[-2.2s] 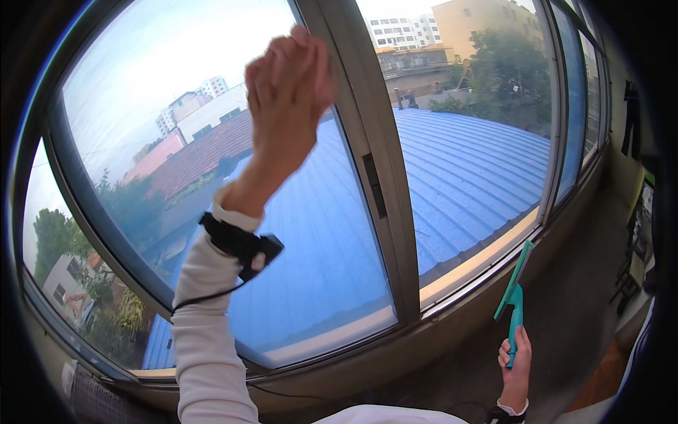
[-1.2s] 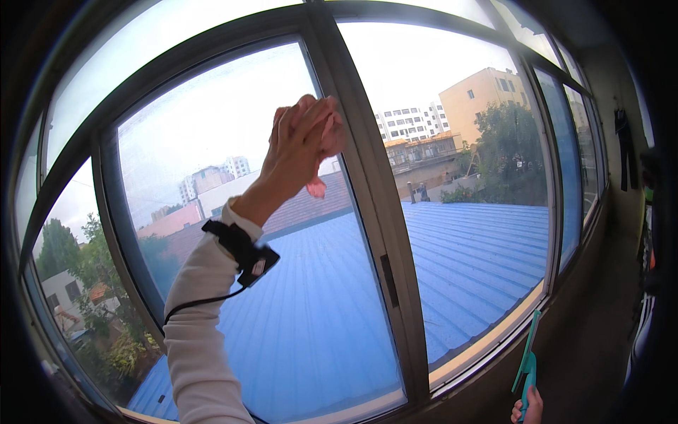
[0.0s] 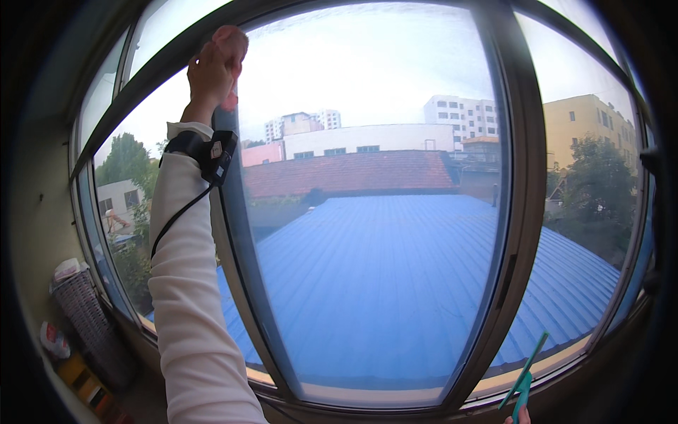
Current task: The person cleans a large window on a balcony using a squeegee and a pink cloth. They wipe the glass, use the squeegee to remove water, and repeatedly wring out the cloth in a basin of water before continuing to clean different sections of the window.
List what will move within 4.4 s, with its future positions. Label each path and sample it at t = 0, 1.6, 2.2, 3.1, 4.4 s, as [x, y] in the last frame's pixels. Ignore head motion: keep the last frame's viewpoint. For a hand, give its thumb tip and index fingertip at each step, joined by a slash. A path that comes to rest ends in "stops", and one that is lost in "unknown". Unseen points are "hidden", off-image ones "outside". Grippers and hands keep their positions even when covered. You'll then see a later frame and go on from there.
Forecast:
pink cloth: [229, 55] [442, 216] [278, 286] [420, 333] [398, 371]
teal squeegee: [525, 382] [529, 413] [541, 423] stops
left hand: [231, 60]/[220, 43] [457, 233]/[466, 211] [301, 282]/[261, 273] [433, 338]/[433, 325] [405, 376]/[407, 365]
right hand: [524, 405]/[517, 416] outside outside outside outside

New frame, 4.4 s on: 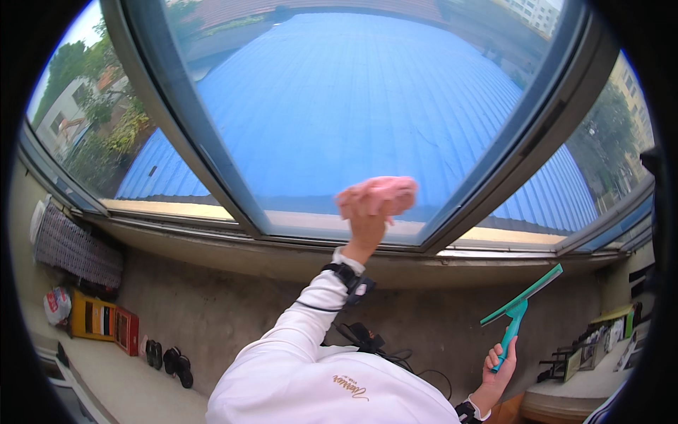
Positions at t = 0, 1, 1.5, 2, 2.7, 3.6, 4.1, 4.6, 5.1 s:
pink cloth: [377, 196] [393, 221] [408, 223] [261, 222] [348, 237] [437, 199] [506, 118] [455, 147] [128, 73]
teal squeegee: [516, 310] [515, 324] [511, 306] [492, 294] [509, 314] [522, 322] [522, 311] [519, 312] [496, 290]
left hand: [385, 203]/[388, 191] [414, 225]/[391, 216] [405, 218]/[399, 222] [245, 214]/[247, 211] [326, 234]/[337, 226] [449, 211]/[457, 210] [515, 129]/[518, 125] [427, 141]/[443, 114] [105, 46]/[134, 21]
right hand: [518, 338]/[511, 328] [513, 350]/[507, 341] [514, 332]/[506, 324] [498, 324]/[489, 316] [509, 341]/[502, 336] [521, 345]/[515, 339] [522, 334]/[514, 329] [519, 334]/[511, 330] [503, 311]/[492, 318]

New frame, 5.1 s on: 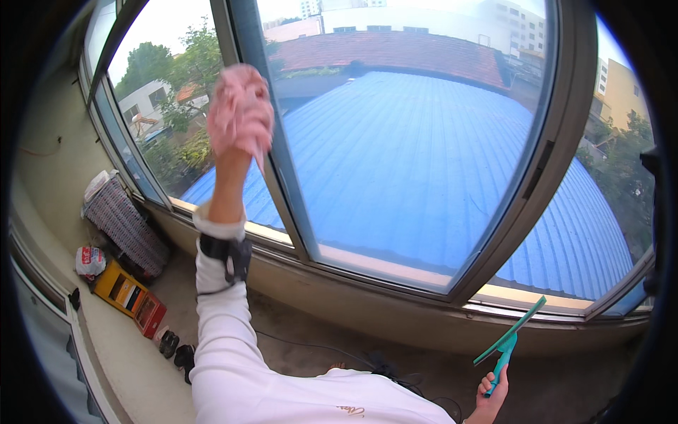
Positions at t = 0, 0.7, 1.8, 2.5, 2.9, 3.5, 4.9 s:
pink cloth: [242, 111] [270, 125] [388, 285] [450, 252] [477, 217] [362, 276] hidden
teal squeegee: [506, 343] [486, 340] [504, 365] [519, 384] [514, 362] [570, 303] hidden
left hand: [227, 86]/[247, 75] [286, 132]/[267, 108] [399, 275]/[395, 273] [462, 256]/[470, 254] [485, 219]/[494, 215] [358, 295]/[369, 287] [274, 233]/[284, 242]
right hand: [510, 365]/[498, 371] [492, 362]/[480, 365] [503, 390]/[496, 383] [514, 406]/[506, 405] [512, 385]/[505, 383] [550, 335]/[560, 323] unknown

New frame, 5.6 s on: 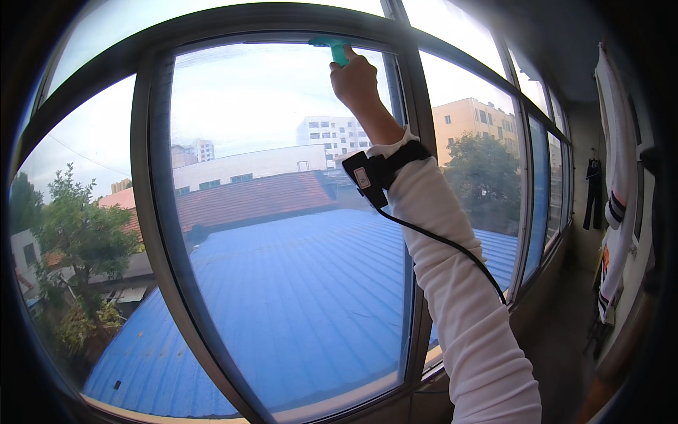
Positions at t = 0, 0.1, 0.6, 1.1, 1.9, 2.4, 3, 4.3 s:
teal squeegee: [335, 46] [336, 50] [338, 81] [344, 144] [354, 266] [360, 321] [362, 365] [365, 404]
left hand: [255, 415]/[266, 417] [256, 414]/[267, 416] [261, 416]/[272, 417] outside outside outside outside outside
right hand: [329, 64]/[348, 50] [330, 69]/[349, 54] [338, 106]/[352, 87] [348, 179]/[362, 151] [359, 311]/[372, 280] [365, 357]/[375, 333] [365, 390]/[373, 374] [367, 419]/[374, 407]

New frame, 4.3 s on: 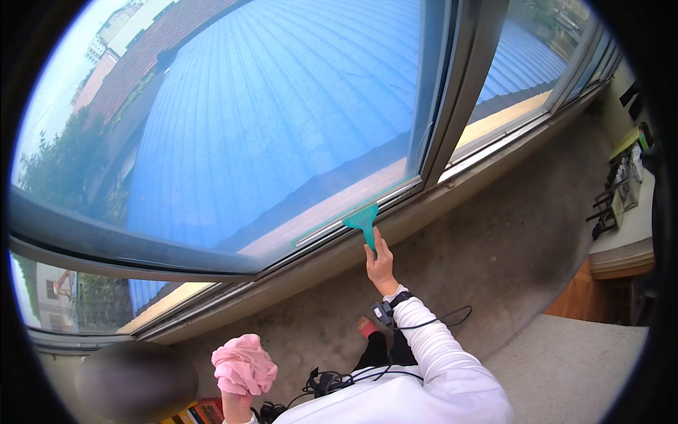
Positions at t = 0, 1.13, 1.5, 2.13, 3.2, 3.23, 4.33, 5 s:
pink cloth: [244, 365] [246, 368] [249, 366] [277, 332] [230, 323] [226, 328] [267, 328] [271, 332]
teal squeegee: [363, 219] [368, 226] [370, 226] [458, 222] [323, 302] [321, 301] [325, 286] [352, 260]
left hand: [241, 350]/[247, 350] [239, 356]/[249, 349] [235, 351]/[252, 348] [261, 303]/[267, 315] [251, 312]/[242, 309] [250, 316]/[241, 314] [296, 318]/[287, 316] [245, 305]/[259, 312]
right hand: [367, 243]/[375, 227] [374, 251]/[380, 232] [380, 257]/[385, 234] [464, 249]/[461, 237] [343, 319]/[330, 292] [344, 319]/[330, 292] [397, 325]/[359, 302] [425, 285]/[424, 329]

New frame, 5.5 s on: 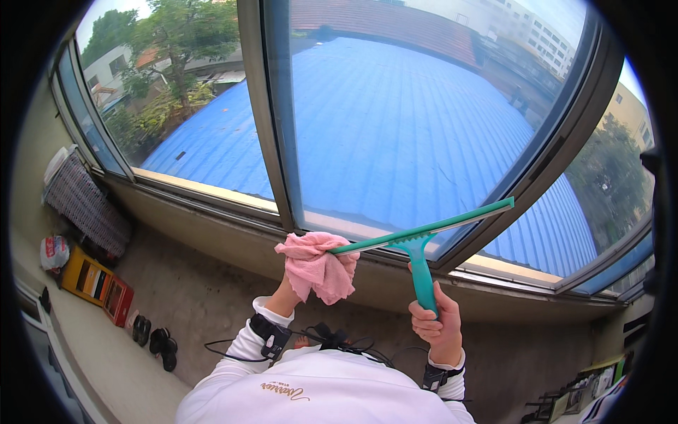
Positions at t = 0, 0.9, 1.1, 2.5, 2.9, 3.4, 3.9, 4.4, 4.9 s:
pink cloth: [318, 265] [250, 261] [242, 246] hidden hidden [221, 247] [210, 254] [201, 256] [198, 258]
teal squeegee: [414, 245] [540, 147] hidden hidden hidden hidden outside [396, 36] [385, 112]
left hand: [320, 234]/[350, 254] [235, 249]/[241, 255] [233, 243]/[230, 240] [208, 234]/[205, 238] [206, 236]/[203, 242] [217, 243]/[212, 249] [196, 231]/[202, 244] [189, 230]/[199, 241] [189, 233]/[195, 245]
right hand: [437, 282]/[412, 274] [533, 223]/[545, 153] [545, 47]/[577, 12] unknown

